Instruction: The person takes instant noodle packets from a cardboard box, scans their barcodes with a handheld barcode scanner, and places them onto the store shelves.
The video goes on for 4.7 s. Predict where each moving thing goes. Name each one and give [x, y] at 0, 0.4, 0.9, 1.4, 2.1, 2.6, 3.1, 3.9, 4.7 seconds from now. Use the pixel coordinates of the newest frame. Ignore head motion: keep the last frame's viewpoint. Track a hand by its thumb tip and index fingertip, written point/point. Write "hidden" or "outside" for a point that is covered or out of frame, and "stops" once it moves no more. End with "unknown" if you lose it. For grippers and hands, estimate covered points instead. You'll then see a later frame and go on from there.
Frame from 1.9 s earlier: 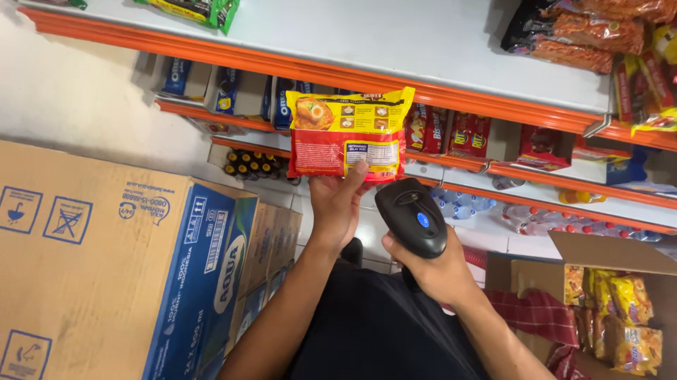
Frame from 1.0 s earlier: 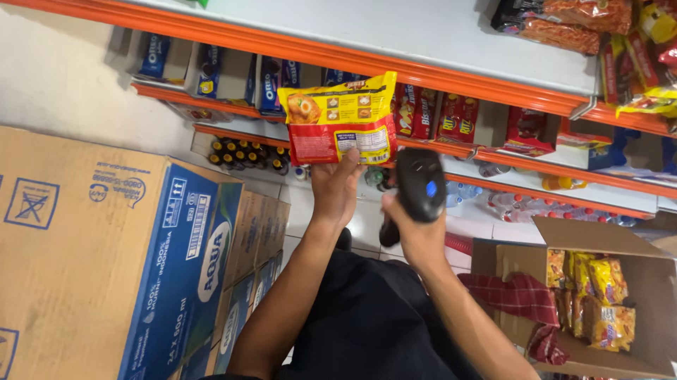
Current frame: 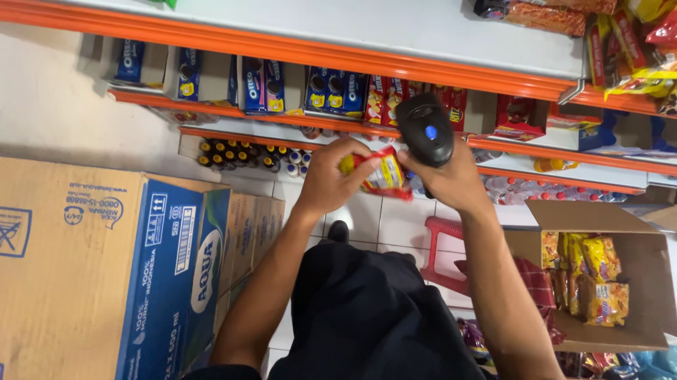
black handheld barcode scanner: [425, 130] [395, 171] [376, 176] [371, 177] [479, 110] [438, 30] outside [375, 32] [534, 294]
yellow and red noodle packet: [379, 172] [366, 134] [363, 124] [363, 122] [381, 105] outside outside outside hidden
left hand: [375, 163]/[367, 161] [334, 143]/[335, 140] [327, 145]/[329, 140] [330, 146]/[330, 142] [339, 141]/[341, 141] [299, 34]/[297, 3] [302, 44]/[299, 15] [305, 47]/[301, 26] [483, 290]/[500, 280]
right hand: [401, 161]/[409, 148] [370, 190]/[374, 167] [350, 197]/[357, 178] [346, 199]/[352, 184] [420, 122]/[452, 96] [416, 37]/[439, 15] [355, 14]/outside [384, 61]/[394, 24] [517, 297]/[523, 296]

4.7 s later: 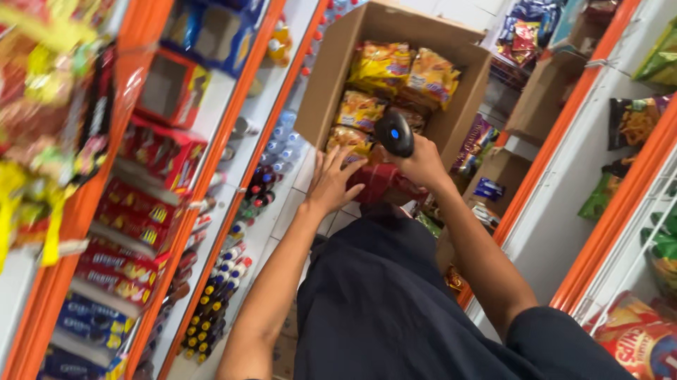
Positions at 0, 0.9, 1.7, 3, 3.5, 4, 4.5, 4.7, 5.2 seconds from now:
black handheld barcode scanner: [396, 133] [438, 101] [331, 109] [151, 261] [166, 286] [180, 306] [113, 319] [45, 320] outside
yellow and black noodle packet: [432, 76] [415, 84] [250, 158] [61, 374] outside outside outside outside outside
left hand: [361, 186]/[363, 161] [378, 158]/[367, 129] [260, 166]/[253, 152] [149, 308]/[127, 298] [132, 318]/[112, 310] [134, 316]/[116, 311] [80, 370]/outside outside outside
right hand: [386, 156]/[393, 144] [416, 111]/[421, 98] [318, 143]/[316, 127] [164, 297]/[148, 275] [176, 309]/[178, 298] [194, 331]/[192, 319] [127, 347]/[114, 329] [65, 349]/[65, 334] outside

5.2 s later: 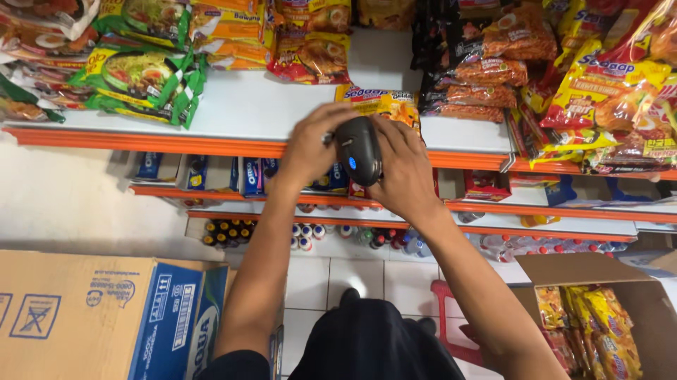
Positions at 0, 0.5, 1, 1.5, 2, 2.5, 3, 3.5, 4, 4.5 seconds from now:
black handheld barcode scanner: [359, 151] [358, 132] [355, 106] [353, 104] [360, 93] [363, 93] [451, 192] [547, 339] [577, 323] [573, 325]
yellow and black noodle packet: [381, 108] [385, 93] [385, 74] [387, 63] [388, 54] [393, 45] [393, 45] hidden hidden hidden
yellow and red noodle packet: [606, 310] [606, 310] [606, 310] [606, 310] [606, 310] [606, 310] [606, 310] [606, 310] [606, 310] [597, 297]
left hand: [345, 136]/[354, 106] [336, 102]/[321, 72] [332, 107]/[322, 73] [331, 113]/[322, 74] [328, 106]/[320, 76] [336, 108]/[331, 79] [413, 191]/[417, 187] [512, 325]/[525, 315] [516, 337]/[514, 324] [551, 326]/[541, 319]
right hand: [368, 168]/[373, 123] [368, 160]/[376, 109] [345, 136]/[363, 89] [342, 131]/[374, 83] [347, 115]/[364, 91] [353, 110]/[362, 98] [430, 216]/[426, 189] [527, 335]/[527, 328] [560, 313]/[556, 313] [549, 314]/[553, 317]

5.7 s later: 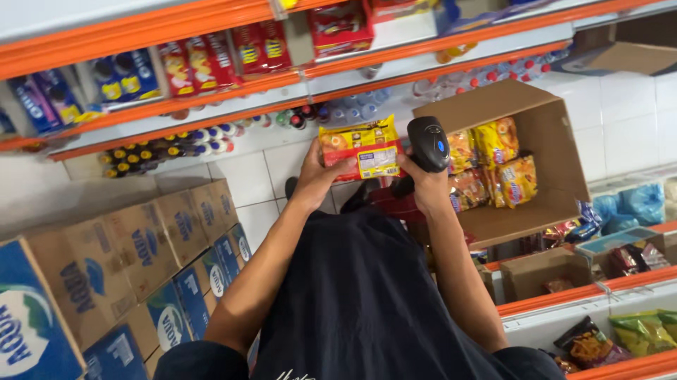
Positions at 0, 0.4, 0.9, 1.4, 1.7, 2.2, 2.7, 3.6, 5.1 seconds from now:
black handheld barcode scanner: [428, 144] [379, 137] [317, 138] [272, 148] [244, 172] [233, 174] [235, 174] [252, 118] [211, 138]
yellow and red noodle packet: [360, 150] [299, 144] [205, 146] [144, 140] [114, 130] [114, 126] [115, 126] [191, 164] [103, 158]
left hand: [352, 163]/[340, 139] [294, 156]/[293, 135] [248, 162]/[245, 141] [201, 156]/[195, 135] [177, 148]/[171, 127] [171, 147]/[165, 124] [163, 146]/[161, 125] [133, 168]/[108, 146] [117, 177]/[115, 173]
right hand: [398, 160]/[409, 150] [349, 162]/[359, 145] [279, 158]/[290, 144] [250, 167]/[255, 155] [230, 198]/[235, 195] [222, 200]/[224, 192] [222, 200]/[225, 195] [235, 149]/[238, 132] [187, 166]/[198, 137]

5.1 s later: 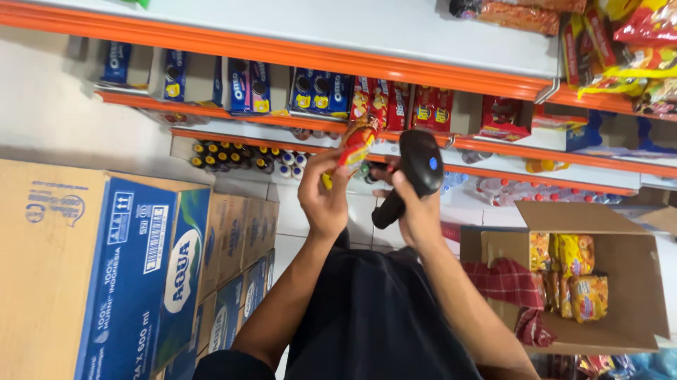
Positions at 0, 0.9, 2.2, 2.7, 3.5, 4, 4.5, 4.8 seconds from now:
black handheld barcode scanner: [420, 163] outside [402, 118] [506, 266] [540, 311] [528, 279] [553, 289] [578, 303]
yellow and red noodle packet: [354, 149] [324, 6] outside stops
yellow and red noodle packet: [574, 253] [574, 253] [574, 253] [574, 253] [574, 253] [567, 267] [611, 275] [645, 292]
left hand: [340, 166]/[336, 162] [269, 32]/[275, 12] [342, 106]/[338, 87] [492, 266]/[508, 252] [484, 292]/[496, 284] [492, 287]/[498, 278] [518, 282]/[541, 261] [535, 278]/[557, 265]
right hand: [394, 177]/[398, 157] [373, 26]/[393, 8] [403, 143]/[410, 111] [488, 270]/[496, 267] [530, 305]/[525, 304] [521, 274]/[515, 274] [542, 289]/[538, 283] [563, 314]/[560, 300]

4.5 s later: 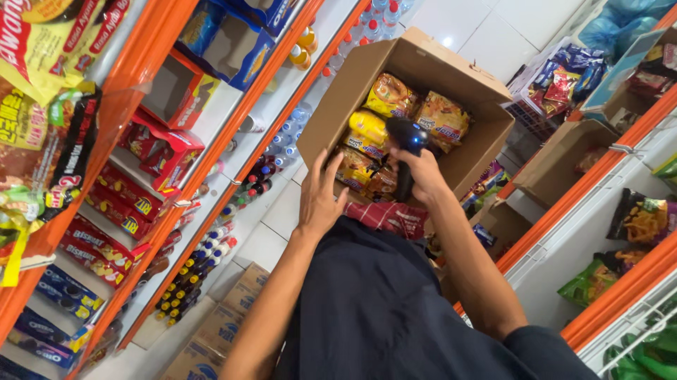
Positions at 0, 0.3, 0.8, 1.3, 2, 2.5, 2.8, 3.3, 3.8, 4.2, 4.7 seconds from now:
black handheld barcode scanner: [408, 136] [414, 150] [408, 136] [395, 126] [384, 130] [362, 129] [359, 132] [341, 190] [296, 215] [196, 238] outside
yellow and red noodle packet: [369, 133] [360, 165] [341, 168] [313, 158] [282, 160] [262, 162] [247, 167] [209, 176] [156, 209] [32, 375] outside
left hand: [347, 190]/[340, 157] [355, 172]/[350, 148] [334, 156]/[338, 146] [306, 159]/[317, 149] [310, 160]/[309, 146] [312, 163]/[301, 149] [303, 166]/[292, 150] [266, 171]/[260, 151] [226, 196]/[216, 173] [143, 304]/[103, 306] [36, 361]/outside
right hand: [394, 152]/[392, 145] [404, 180]/[398, 164] [386, 167]/[393, 151] [361, 156]/[373, 138] [351, 163]/[362, 141] [333, 166]/[340, 139] [331, 165]/[336, 146] [328, 220]/[329, 205] [286, 244]/[286, 236] [191, 272]/[187, 235] [20, 324]/outside

